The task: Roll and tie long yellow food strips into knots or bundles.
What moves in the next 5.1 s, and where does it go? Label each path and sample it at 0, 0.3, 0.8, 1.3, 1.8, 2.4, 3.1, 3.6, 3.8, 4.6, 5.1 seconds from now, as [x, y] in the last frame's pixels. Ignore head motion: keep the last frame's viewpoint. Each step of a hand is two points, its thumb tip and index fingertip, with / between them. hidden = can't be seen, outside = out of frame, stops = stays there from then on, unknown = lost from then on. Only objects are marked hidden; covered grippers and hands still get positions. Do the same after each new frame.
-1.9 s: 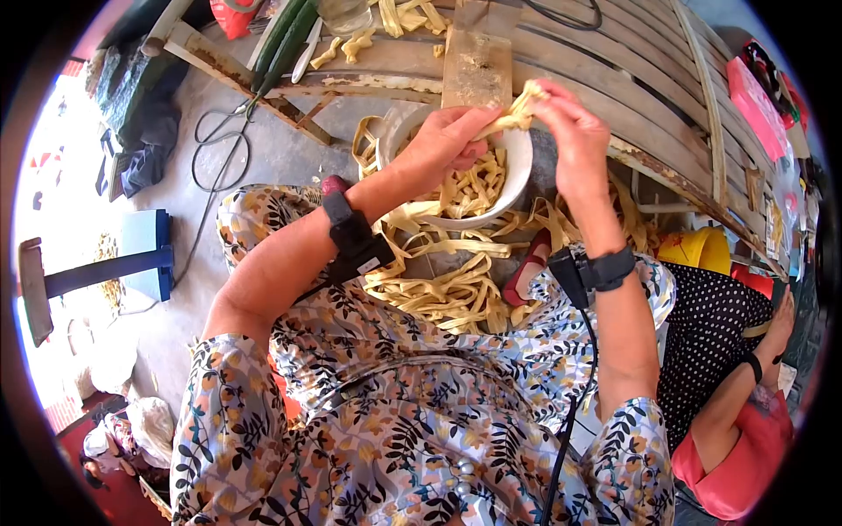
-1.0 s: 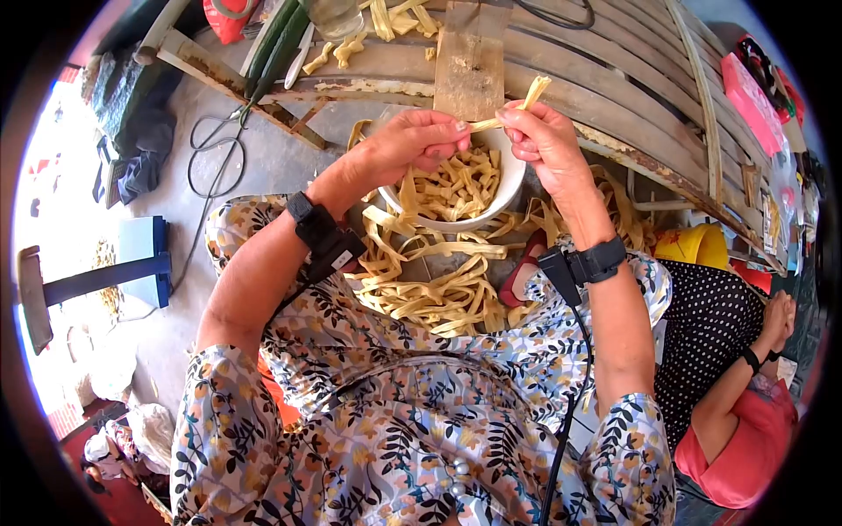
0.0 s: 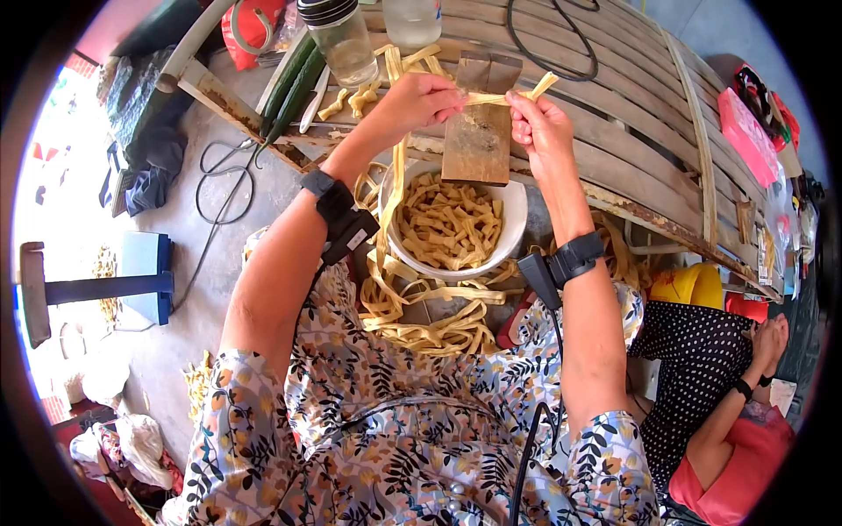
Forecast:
long yellow food strip: [484, 99] [482, 85] [471, 146] [475, 211] [484, 191] [483, 188] [504, 179] [486, 196] [486, 192] [491, 190] [488, 174]
left hand: [464, 95]/[460, 109] [466, 83]/[457, 99] [465, 152]/[467, 145] [448, 196]/[459, 189] [476, 192]/[489, 211] [474, 179]/[474, 188] [485, 181]/[490, 199] [472, 198]/[473, 212] [470, 195]/[471, 214] [478, 196]/[477, 212] [473, 188]/[474, 207]
right hand: [511, 95]/[513, 99] [509, 83]/[510, 86] [507, 176]/[512, 172] [489, 229]/[490, 231] [475, 216]/[453, 196] [476, 189]/[480, 198] [541, 157]/[535, 151] [495, 187]/[491, 186] [507, 172]/[497, 185] [511, 159]/[509, 195] [489, 182]/[483, 175]

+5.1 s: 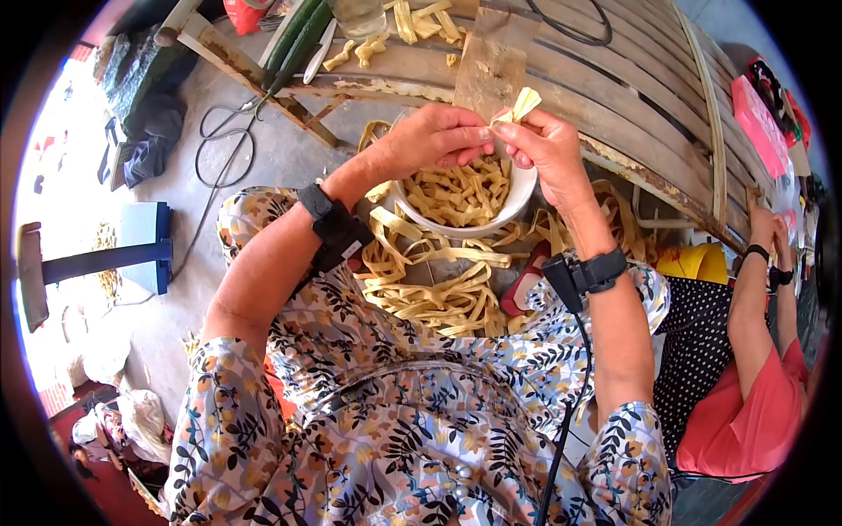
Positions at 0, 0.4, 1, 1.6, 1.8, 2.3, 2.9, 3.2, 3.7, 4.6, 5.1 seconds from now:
long yellow food strip: [503, 120] [499, 92] [500, 34] [467, 33] [467, 72] [497, 146] [494, 143] [505, 118] [492, 134] [510, 117] [506, 114]
short knotted yellow food piece: hidden hidden hidden [538, 61] [495, 148] hidden hidden hidden hidden hidden hidden
left hand: [487, 133]/[487, 154] [489, 98]/[489, 121] [474, 35]/[470, 44] [453, 42]/[459, 51] [458, 76]/[463, 83] [477, 144]/[469, 134] [503, 140]/[515, 173] [486, 105]/[490, 122] [492, 131]/[482, 118] [509, 128]/[517, 141] [509, 132]/[507, 149]
right hand: [504, 128]/[497, 122] [513, 93]/[504, 87] [539, 33]/[534, 39] [537, 59]/[532, 71] [509, 133]/[514, 131] [510, 141]/[506, 147] [490, 140]/[486, 132] [503, 122]/[512, 111] [489, 140]/[491, 145] [522, 109]/[515, 117] [518, 109]/[512, 111]

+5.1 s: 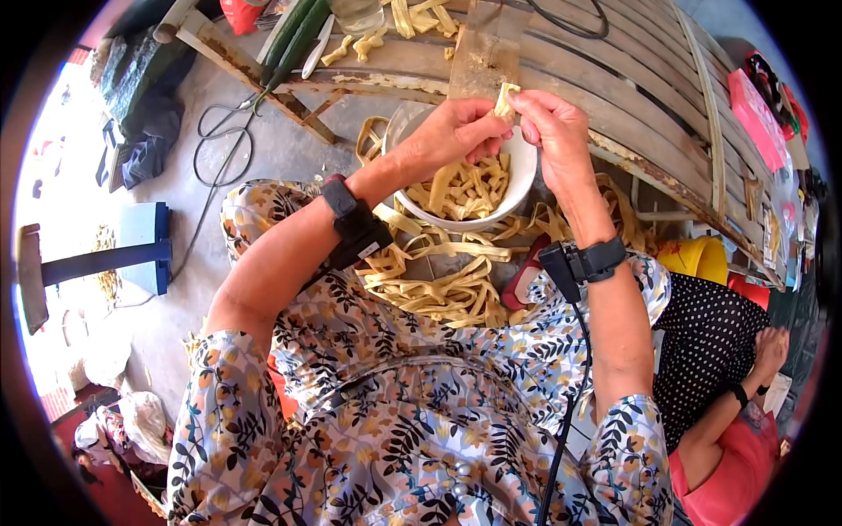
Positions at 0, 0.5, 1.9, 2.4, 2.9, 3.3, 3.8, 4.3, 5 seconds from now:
long yellow food strip: [504, 105] [503, 109] [439, 71] [436, 87] [459, 110] [464, 103] [461, 85] [462, 121] [449, 96]
left hand: [507, 123]/[505, 140] [486, 125]/[494, 133] [423, 42]/[447, 34] [450, 90]/[460, 89] [430, 104]/[450, 84] [445, 94]/[456, 75] [450, 95]/[454, 81] [455, 129]/[462, 103] [420, 62]/[414, 81]
right hand: [515, 100]/[510, 102] [538, 89]/[531, 94] [464, 119]/[454, 95] [457, 105]/[443, 86] [469, 93]/[459, 90] [480, 89]/[466, 92] [473, 95]/[466, 79] [477, 107]/[455, 111] [479, 123]/[469, 125]

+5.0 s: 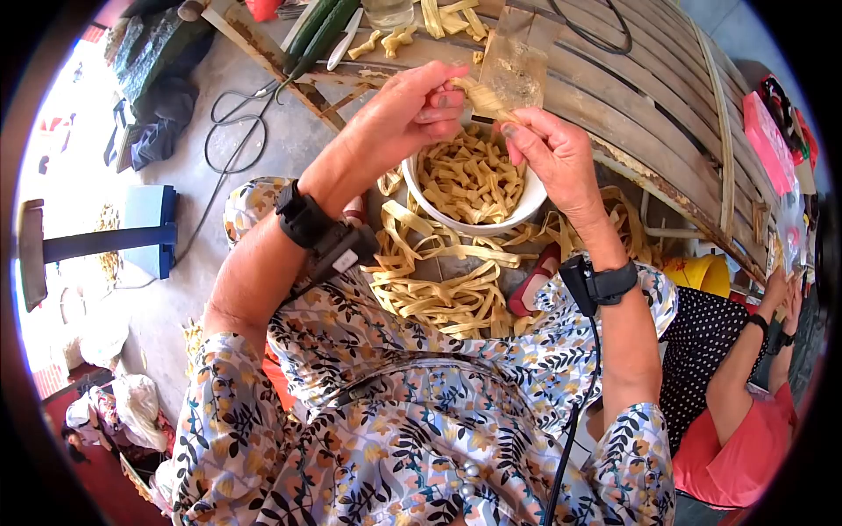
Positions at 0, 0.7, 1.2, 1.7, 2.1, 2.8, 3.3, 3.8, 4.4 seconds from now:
long yellow food strip: [484, 100] [485, 107] [488, 175] [501, 153] [491, 128] [507, 96] [528, 50] [525, 30] [489, 85]
left hand: [459, 63]/[451, 82] [481, 83]/[493, 111] [510, 140]/[494, 160] [505, 116]/[511, 128] [488, 112]/[491, 115] [488, 76]/[495, 82] [504, 36]/[507, 37] [502, 19]/[505, 20] [475, 46]/[491, 80]
right hand: [511, 130]/[500, 131] [506, 133]/[487, 143] [512, 121]/[502, 121] [518, 95]/[511, 97] [500, 135]/[493, 130] [535, 116]/[525, 102] [558, 59]/[552, 51] [551, 36]/[550, 34] [559, 105]/[544, 113]

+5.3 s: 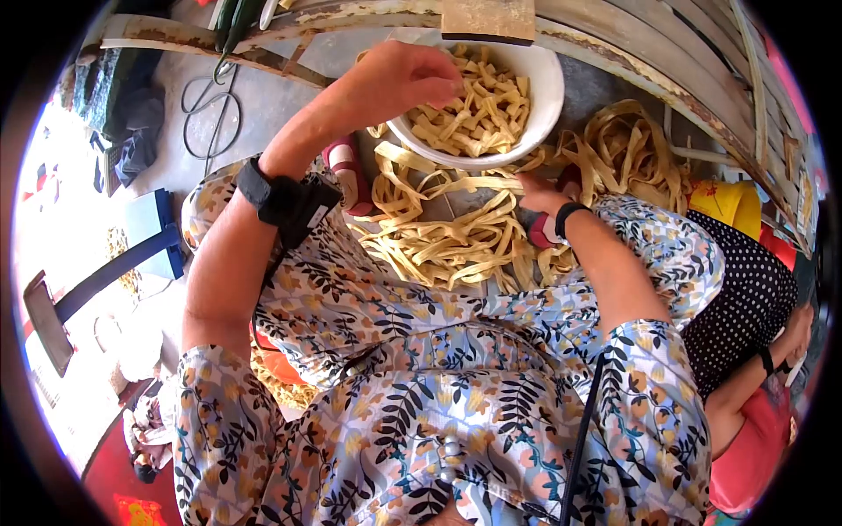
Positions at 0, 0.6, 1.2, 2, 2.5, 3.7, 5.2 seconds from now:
long yellow food strip: [480, 183] [431, 195] [450, 88] [421, 138] [479, 103] [485, 126] [495, 59]
left hand: [450, 89]/[455, 85] [448, 181]/[457, 158] [376, 106]/[384, 96] [330, 41]/[345, 43] [448, 120]/[462, 98] [458, 95]/[442, 99] [506, 62]/[489, 49]
right hand: [522, 198]/[518, 179] [467, 202]/[463, 208] [589, 120]/[574, 110] [470, 201]/[459, 209] [510, 109]/[507, 115] [502, 162]/[497, 166] [498, 70]/[486, 58]

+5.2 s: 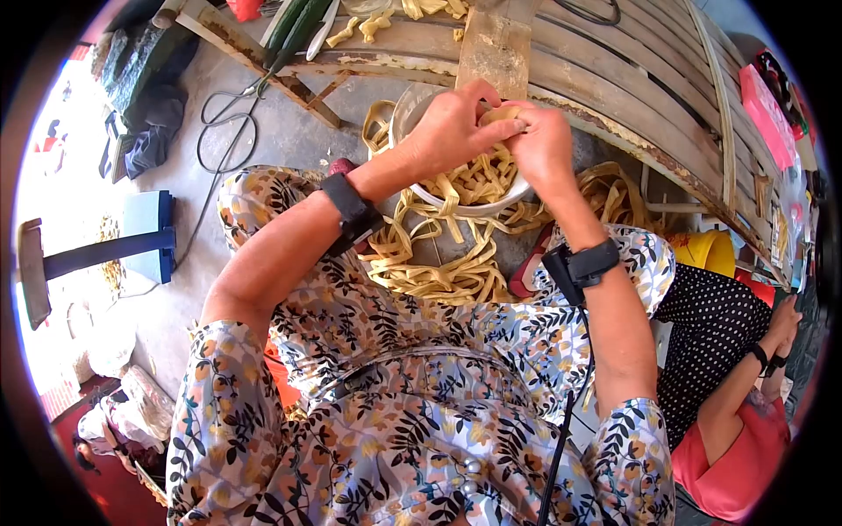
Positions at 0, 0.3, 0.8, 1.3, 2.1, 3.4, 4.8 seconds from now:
long yellow food strip: [500, 117] [495, 123] [515, 124] [519, 119] [502, 123] [498, 107] [496, 57]
left hand: [509, 119]/[496, 109] [493, 109]/[495, 110] [492, 129]/[496, 150] [503, 134]/[501, 150] [482, 123]/[483, 144] [512, 115]/[510, 124] [463, 58]/[456, 73]
right hand: [500, 126]/[492, 116] [506, 120]/[505, 111] [530, 104]/[515, 111] [545, 95]/[531, 98] [519, 109]/[510, 111] [521, 90]/[518, 106] [543, 53]/[535, 54]

